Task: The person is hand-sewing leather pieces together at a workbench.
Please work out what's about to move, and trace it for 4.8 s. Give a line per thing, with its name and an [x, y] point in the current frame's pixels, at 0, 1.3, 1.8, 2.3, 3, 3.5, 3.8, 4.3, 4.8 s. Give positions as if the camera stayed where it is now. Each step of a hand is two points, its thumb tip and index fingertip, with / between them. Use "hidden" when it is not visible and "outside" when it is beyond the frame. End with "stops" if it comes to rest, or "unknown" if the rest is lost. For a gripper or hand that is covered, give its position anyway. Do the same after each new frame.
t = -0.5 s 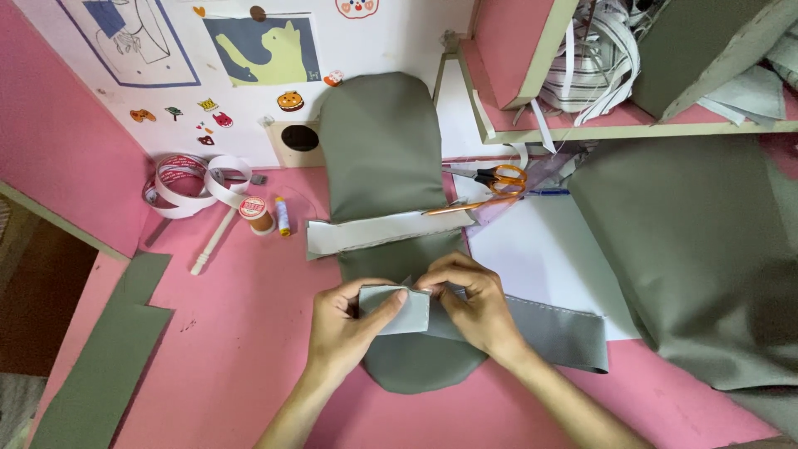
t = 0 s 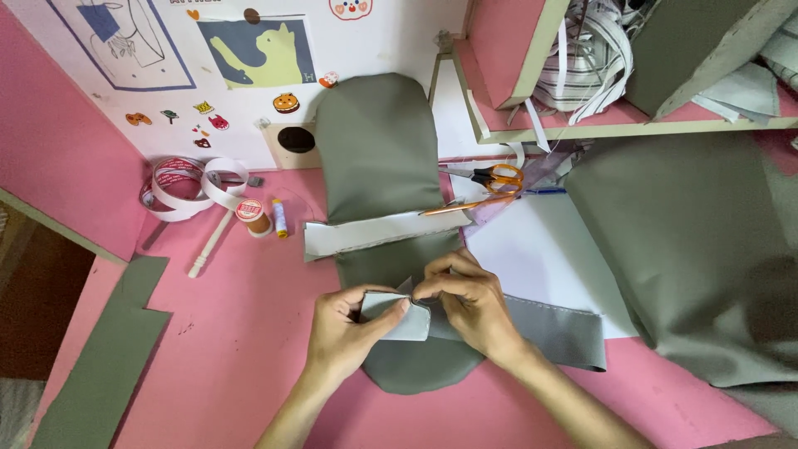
gray stitched leather strip: [521, 324] [521, 324] [505, 323] [503, 322] [513, 325] [514, 326] [515, 324] [516, 325] [525, 320]
sewing needle with thread: [413, 298] [404, 291] [462, 302] [529, 314] [398, 281] [401, 282] [404, 287] [408, 291] [411, 290]
left hand: [407, 305]/[404, 298] [402, 296]/[400, 287] [377, 278]/[375, 272] [377, 277]/[375, 270] [386, 284]/[381, 276] [388, 287]/[382, 280] [392, 299]/[395, 292] [395, 301]/[397, 296] [408, 307]/[406, 303]
right hand: [443, 284]/[415, 296] [414, 299]/[405, 294] [758, 344]/[731, 319] [552, 309]/[576, 298] [405, 289]/[404, 283] [406, 290]/[406, 288] [412, 293]/[411, 297] [417, 288]/[421, 299] [432, 275]/[425, 280]

